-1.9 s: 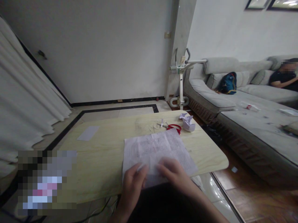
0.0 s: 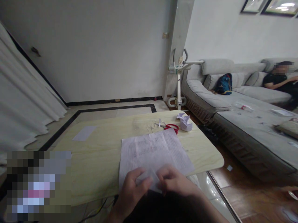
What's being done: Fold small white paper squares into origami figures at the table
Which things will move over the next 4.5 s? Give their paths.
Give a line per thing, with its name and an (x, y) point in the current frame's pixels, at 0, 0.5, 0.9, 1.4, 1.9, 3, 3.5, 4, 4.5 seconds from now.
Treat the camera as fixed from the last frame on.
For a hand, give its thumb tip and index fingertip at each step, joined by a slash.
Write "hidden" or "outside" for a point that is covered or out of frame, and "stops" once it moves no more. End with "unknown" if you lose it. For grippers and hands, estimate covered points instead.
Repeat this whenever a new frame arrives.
small white paper square: (151, 179) (152, 177) (151, 177) (151, 171) (152, 171) (150, 168) stops
left hand: (148, 176)/(144, 170) (147, 173)/(142, 169) (149, 174)/(144, 169) (147, 169)/(143, 166) (144, 168)/(142, 165) (139, 167)/(140, 164) (141, 167)/(141, 162) (148, 173)/(147, 158) (144, 167)/(147, 162)
right hand: (159, 186)/(166, 192) (160, 182)/(163, 186) (157, 179)/(162, 183) (157, 176)/(162, 174) (155, 178)/(150, 167) (154, 175)/(150, 167) (154, 172)/(151, 166) (154, 167)/(153, 170) (152, 168)/(152, 163)

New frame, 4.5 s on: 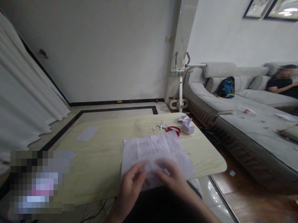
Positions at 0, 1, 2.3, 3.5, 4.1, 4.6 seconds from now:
left hand: (147, 168)/(149, 163) (149, 168)/(147, 169) (148, 168)/(147, 176) (148, 167)/(146, 174) (148, 167)/(145, 172) (151, 169)/(148, 176)
right hand: (154, 170)/(154, 164) (153, 166)/(157, 176) (155, 166)/(160, 173) (155, 166)/(159, 176) (154, 169)/(155, 175) (153, 171)/(153, 173)

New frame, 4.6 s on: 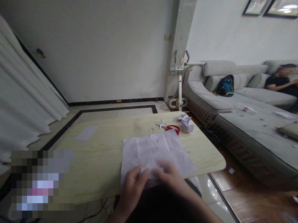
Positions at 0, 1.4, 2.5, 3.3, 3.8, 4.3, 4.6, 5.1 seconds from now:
left hand: (150, 168)/(148, 175) (148, 167)/(146, 173) (150, 169)/(146, 180) (144, 165)/(142, 177) (149, 169)/(145, 184) (145, 167)/(142, 182) (143, 166)/(144, 183) (148, 175)/(153, 162)
right hand: (152, 170)/(153, 172) (152, 166)/(158, 175) (152, 171)/(153, 173) (154, 164)/(161, 174) (153, 170)/(153, 168) (156, 165)/(162, 175) (155, 165)/(160, 174) (156, 169)/(161, 176)

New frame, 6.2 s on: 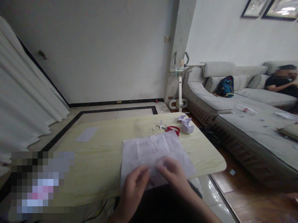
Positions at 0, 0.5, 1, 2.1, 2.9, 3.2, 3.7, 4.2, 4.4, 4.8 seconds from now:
left hand: (149, 170)/(152, 170) (150, 172)/(153, 177) (154, 175)/(157, 178) (157, 177)/(160, 187) (155, 176)/(156, 184) (154, 175)/(154, 185) (151, 174)/(154, 183) (150, 177)/(151, 177) (151, 179)/(151, 189) (148, 179)/(148, 195)
right hand: (156, 165)/(157, 169) (155, 166)/(159, 173) (155, 164)/(161, 173) (156, 165)/(159, 174) (157, 163)/(164, 171) (157, 163)/(160, 170) (154, 166)/(156, 173) (154, 168)/(154, 172) (156, 165)/(157, 173) (159, 163)/(161, 175)

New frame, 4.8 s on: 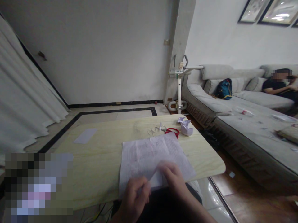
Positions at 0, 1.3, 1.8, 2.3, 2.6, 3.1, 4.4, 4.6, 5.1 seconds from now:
small white paper square: (156, 178) (156, 171) (153, 174) (152, 173) (151, 171) (149, 170) (151, 177) (152, 178) (149, 173)
left hand: (148, 182)/(148, 198) (150, 174)/(153, 174) (149, 176)/(153, 171) (147, 173)/(147, 184) (148, 176)/(148, 167) (145, 168)/(147, 170) (147, 173)/(150, 175) (148, 173)/(153, 174) (145, 172)/(148, 175)
right hand: (158, 166)/(161, 178) (153, 169)/(157, 175) (154, 168)/(162, 175) (155, 165)/(161, 175) (155, 167)/(160, 176) (154, 175)/(152, 165) (151, 181)/(150, 173) (151, 181)/(150, 174) (152, 176)/(150, 166)

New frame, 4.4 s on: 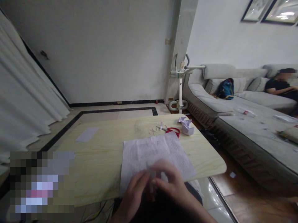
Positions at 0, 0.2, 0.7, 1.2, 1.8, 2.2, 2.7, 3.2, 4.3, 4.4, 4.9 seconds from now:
small white paper square: (152, 177) (153, 177) (150, 172) (155, 175) (160, 176) (159, 175) (158, 172) (157, 172) (157, 174) (157, 173) (155, 171)
left hand: (148, 172)/(151, 174) (149, 172)/(154, 173) (146, 171)/(149, 175) (154, 179)/(152, 191) (156, 184)/(153, 200) (154, 182)/(154, 194) (152, 181)/(153, 179) (152, 176)/(153, 176) (155, 176)/(151, 167) (154, 175)/(152, 166) (150, 176)/(149, 167)
right hand: (152, 180)/(151, 172) (152, 180)/(151, 173) (153, 175)/(151, 166) (154, 172)/(157, 178) (161, 166)/(166, 174) (158, 167)/(160, 173) (154, 173)/(156, 176) (154, 175)/(153, 174) (156, 172)/(155, 167) (155, 173)/(154, 168) (158, 174)/(156, 159)

